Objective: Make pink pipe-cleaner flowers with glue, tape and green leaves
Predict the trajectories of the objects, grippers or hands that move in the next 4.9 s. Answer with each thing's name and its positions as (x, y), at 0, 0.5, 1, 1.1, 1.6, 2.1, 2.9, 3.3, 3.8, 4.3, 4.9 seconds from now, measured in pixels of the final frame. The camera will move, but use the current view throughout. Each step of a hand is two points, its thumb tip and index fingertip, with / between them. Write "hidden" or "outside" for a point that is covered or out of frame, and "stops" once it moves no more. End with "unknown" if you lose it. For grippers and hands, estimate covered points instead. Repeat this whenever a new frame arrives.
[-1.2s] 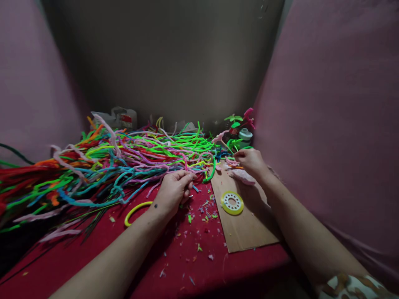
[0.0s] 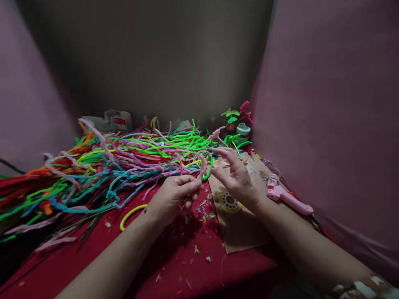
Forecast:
pink pipe-cleaner petal with stem: (202, 168) (205, 177) (203, 181) (204, 180) (203, 181) (202, 182) (194, 177) (196, 174) (203, 178) (194, 167) (176, 162)
pink hot glue gun: (284, 194) (284, 194) (284, 194) (284, 194) (284, 194) (284, 194) (284, 194) (284, 194) (278, 189) (276, 179) (230, 165)
left hand: (202, 182)/(198, 192) (209, 183)/(208, 190) (209, 185)/(203, 199) (208, 185)/(201, 199) (207, 186)/(198, 199) (205, 186)/(197, 199) (199, 179)/(198, 190) (203, 173)/(198, 183) (210, 178)/(200, 191) (199, 170)/(198, 178) (182, 163)/(182, 169)
right hand: (212, 170)/(210, 157) (208, 171)/(206, 176) (206, 171)/(204, 187) (209, 166)/(203, 187) (212, 165)/(203, 175) (213, 170)/(212, 175) (208, 172)/(212, 184) (230, 173)/(225, 165) (285, 199)/(282, 183) (264, 193)/(258, 173) (224, 180)/(221, 175)

